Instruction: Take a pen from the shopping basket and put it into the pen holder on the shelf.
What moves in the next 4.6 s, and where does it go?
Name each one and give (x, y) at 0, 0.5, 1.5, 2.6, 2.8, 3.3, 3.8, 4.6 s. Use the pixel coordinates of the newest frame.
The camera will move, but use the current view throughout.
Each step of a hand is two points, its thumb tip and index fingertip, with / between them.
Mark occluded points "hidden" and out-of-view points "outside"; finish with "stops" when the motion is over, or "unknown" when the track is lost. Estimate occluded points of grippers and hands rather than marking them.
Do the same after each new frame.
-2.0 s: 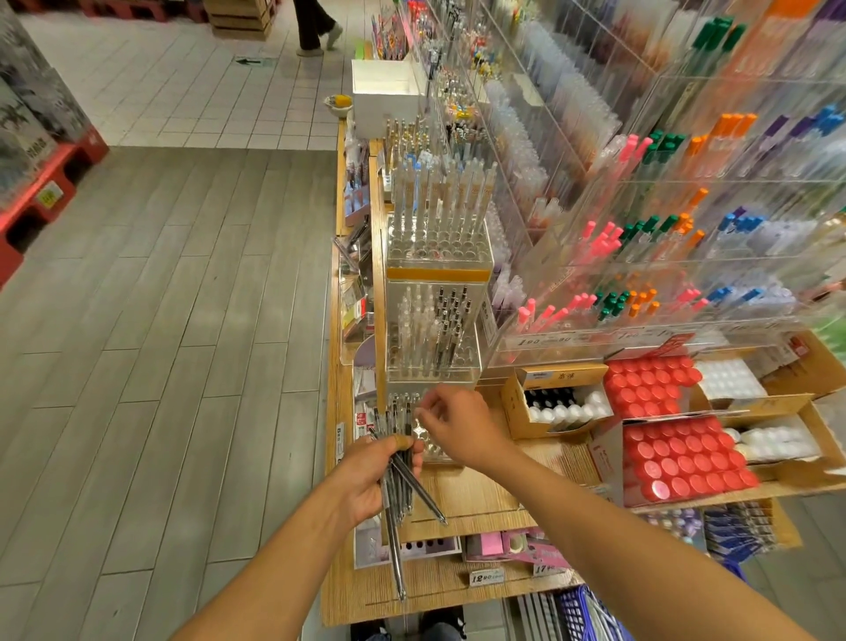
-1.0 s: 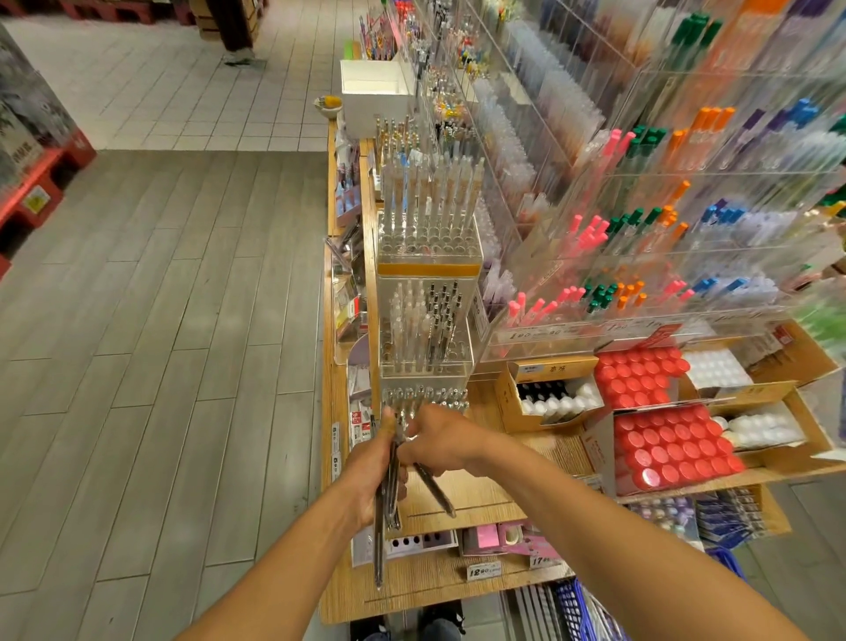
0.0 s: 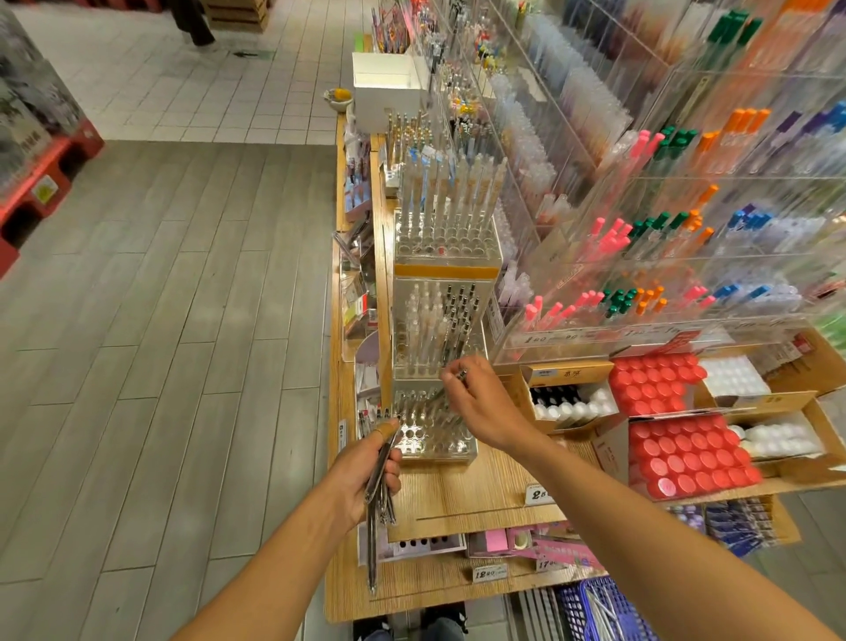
bunch of dark pens: (379, 486) (377, 486) (362, 459) (359, 465) (364, 463) (370, 465) (375, 465) (386, 464)
dark gel pen: hidden hidden (381, 508) (445, 387) (428, 396) (426, 406) (422, 416) hidden
left hand: (398, 424)/(401, 435) (395, 424)/(399, 430) (359, 398)/(370, 417) (364, 417)/(373, 428) (370, 417)/(379, 430) (372, 422)/(383, 431) (381, 426)/(389, 429) (404, 429)/(413, 434)
right hand: (444, 374)/(441, 379) (439, 393)/(441, 392) (358, 497)/(385, 479) (441, 367)/(434, 373) (431, 375)/(434, 369) (425, 386)/(429, 383) (424, 402)/(426, 400) (405, 413)/(392, 400)

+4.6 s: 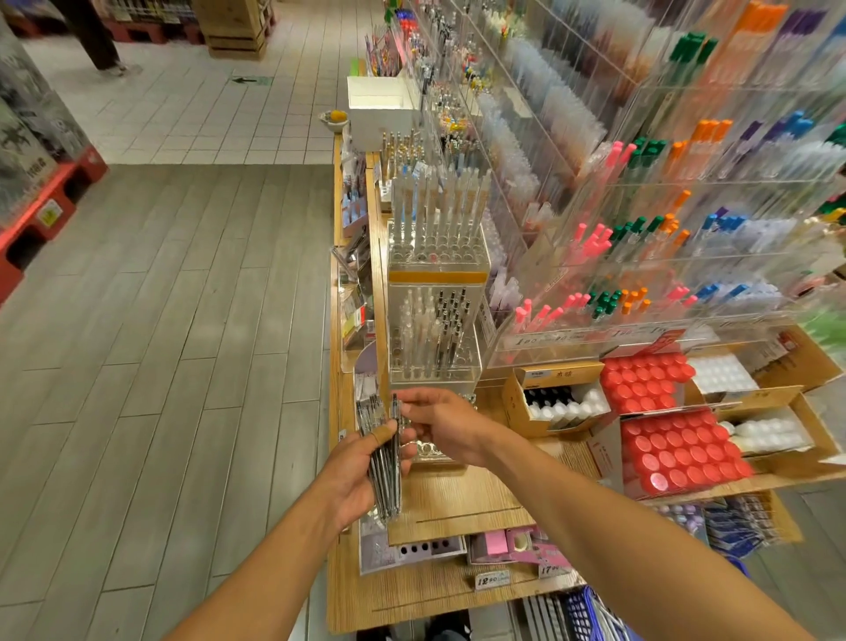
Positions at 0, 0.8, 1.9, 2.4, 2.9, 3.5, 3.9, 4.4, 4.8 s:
bunch of dark pens: (383, 463) (352, 464) (356, 473) (361, 470) (345, 475) (337, 483) (346, 486) (375, 476) (423, 473)
dark gel pen: (397, 443) (413, 395) (400, 419) hidden hidden hidden hidden hidden hidden
dark gel pen: hidden hidden hidden (377, 439) (387, 411) (400, 415) (400, 422) hidden hidden
left hand: (400, 427)/(409, 434) (358, 428)/(366, 425) (370, 441)/(381, 446) (380, 432)/(382, 428) (359, 437)/(368, 439) (344, 449)/(351, 448) (358, 453)/(365, 451) (394, 430)/(399, 433) (449, 438)/(453, 441)
right hand: (401, 413)/(389, 402) (414, 375)/(412, 373) (414, 412)/(402, 409) (388, 395)/(382, 388) (399, 365)/(399, 360) (399, 396)/(401, 396) (396, 405)/(402, 410) (421, 407)/(412, 398) (445, 424)/(437, 426)

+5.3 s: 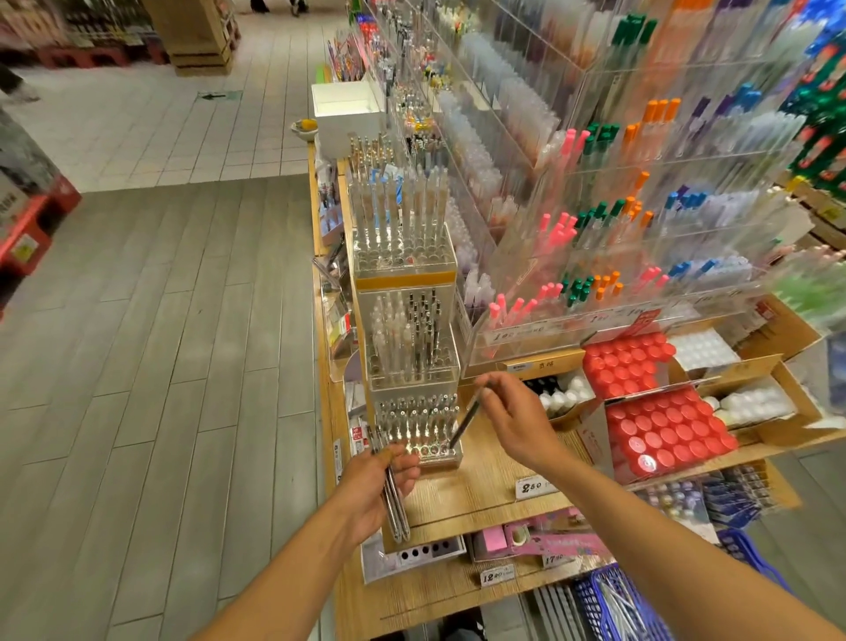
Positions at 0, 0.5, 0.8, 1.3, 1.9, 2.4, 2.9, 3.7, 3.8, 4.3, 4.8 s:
bunch of dark pens: (393, 492) (395, 496) (399, 493) (410, 478) (411, 490) (398, 509) (406, 473) (413, 431) (413, 428) (423, 433) (429, 433)
dark gel pen: hidden hidden hidden hidden (424, 460) (456, 422) (446, 420) (443, 428) stops
left hand: (396, 450)/(408, 450) (396, 455)/(407, 453) (404, 454)/(413, 451) (424, 440)/(432, 439) (424, 438)/(440, 439) (401, 443)/(422, 452) (406, 431)/(421, 428) (421, 436)/(423, 423) (421, 434)/(424, 422) (425, 439)/(429, 424) (431, 436)/(431, 424)
right hand: (482, 388)/(473, 386) (459, 420)/(447, 414) (458, 423)/(450, 416) (431, 415)/(425, 410) (427, 412)/(435, 413) (459, 392)/(468, 392) (440, 416)/(450, 414) (442, 424)/(449, 420) (442, 423)/(449, 419) (448, 425)/(447, 414) (452, 424)/(448, 415)

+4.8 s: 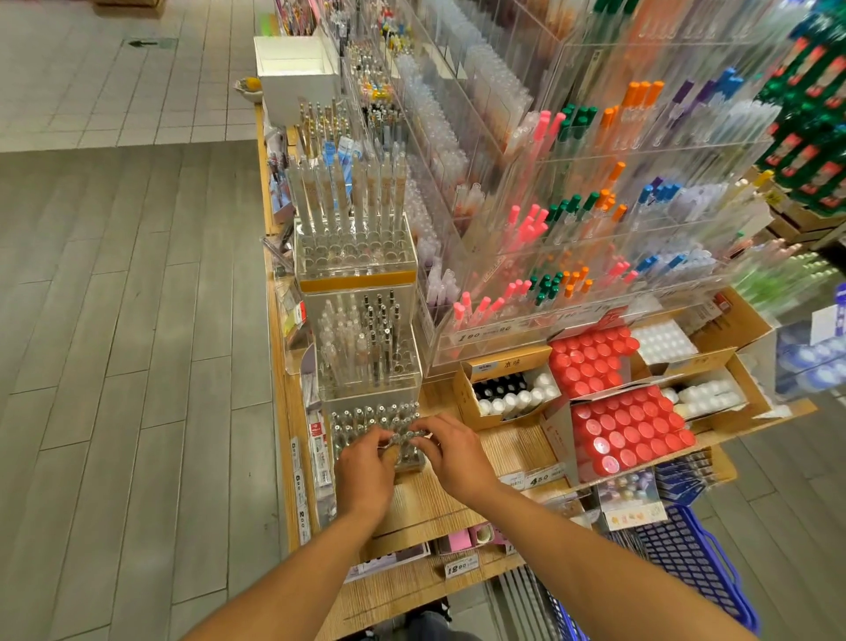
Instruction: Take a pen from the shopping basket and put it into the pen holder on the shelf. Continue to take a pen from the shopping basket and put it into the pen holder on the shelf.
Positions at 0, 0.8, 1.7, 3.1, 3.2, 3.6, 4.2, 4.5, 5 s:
bunch of gray pens: hidden hidden hidden hidden hidden (608, 565) (598, 580) (596, 580) (605, 583)
left hand: (392, 447)/(391, 433) (391, 461)/(395, 463) outside (603, 545)/(607, 549) (601, 545)/(607, 550) (602, 545)/(598, 548) (590, 550)/(590, 551) (591, 552)/(589, 551) (610, 556)/(589, 552)
right hand: (415, 435)/(410, 424) (457, 458)/(451, 453) outside (627, 578)/(629, 575) (628, 575)/(628, 571) (618, 583)/(619, 589) (635, 577)/(635, 569) (629, 576)/(629, 568) (602, 572)/(606, 570)

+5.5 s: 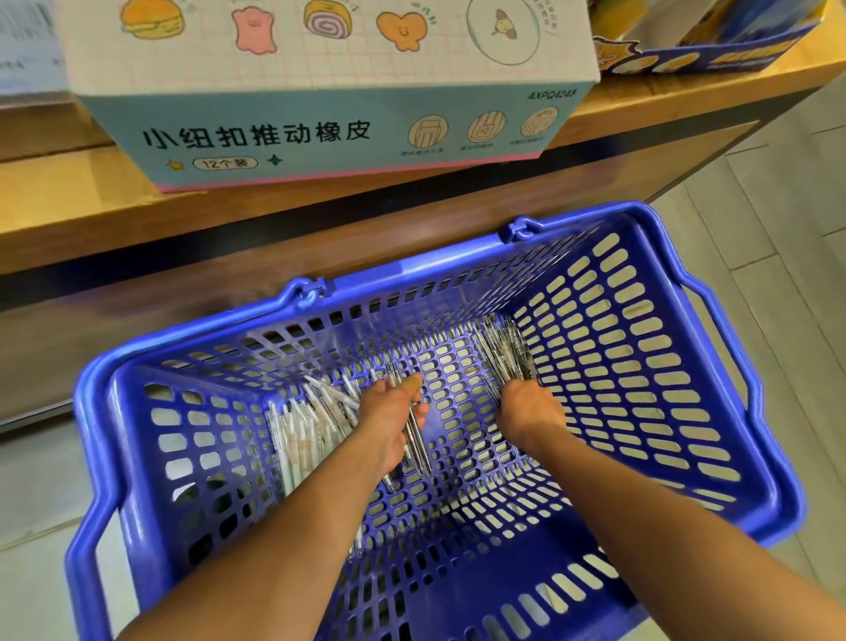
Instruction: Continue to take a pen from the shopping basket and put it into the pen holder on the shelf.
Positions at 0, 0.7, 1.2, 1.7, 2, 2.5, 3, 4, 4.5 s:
dark gel pen: hidden hidden hidden hidden hidden hidden (489, 364) (462, 376) (417, 433)
left hand: (418, 379)/(415, 385) (437, 365)/(410, 372) (409, 378)/(399, 382) (414, 379)/(406, 384) (416, 383)/(410, 387) (432, 371)/(382, 378) (420, 395)/(414, 393) (418, 395)/(400, 397) (434, 382)/(399, 383)
right hand: (506, 411)/(510, 398) (409, 404)/(419, 398) (495, 380)/(501, 369) (500, 385)/(506, 364) (497, 387)/(504, 379) (406, 409)/(413, 410) (497, 407)/(505, 394) (478, 403)/(485, 382) (413, 427)/(414, 416)

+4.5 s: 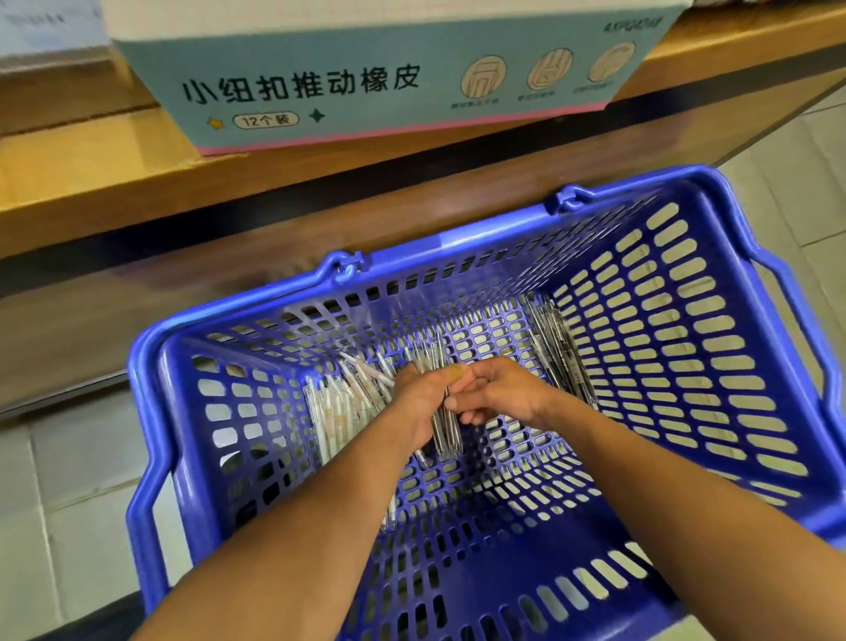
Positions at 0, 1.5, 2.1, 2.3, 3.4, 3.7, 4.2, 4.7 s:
dark gel pen: hidden (525, 333) (492, 361) (464, 393) hidden hidden hidden hidden
dark gel pen: hidden hidden hidden hidden (508, 367) (467, 397) hidden hidden
dark gel pen: hidden hidden hidden hidden hidden hidden (550, 337) (513, 367)
left hand: (468, 362)/(432, 363) (473, 376)/(430, 366) (479, 371)/(419, 360) (471, 353)/(415, 355) (474, 378)/(436, 370) (479, 360)/(421, 361) (471, 385)/(448, 380) (481, 377)/(430, 367)
right hand: (447, 406)/(449, 396) (529, 354)/(531, 346) (499, 373)/(500, 388) (461, 387)/(463, 386) (509, 382)/(514, 387) (461, 400)/(464, 390) (555, 358)/(565, 344) (513, 369)/(520, 375)

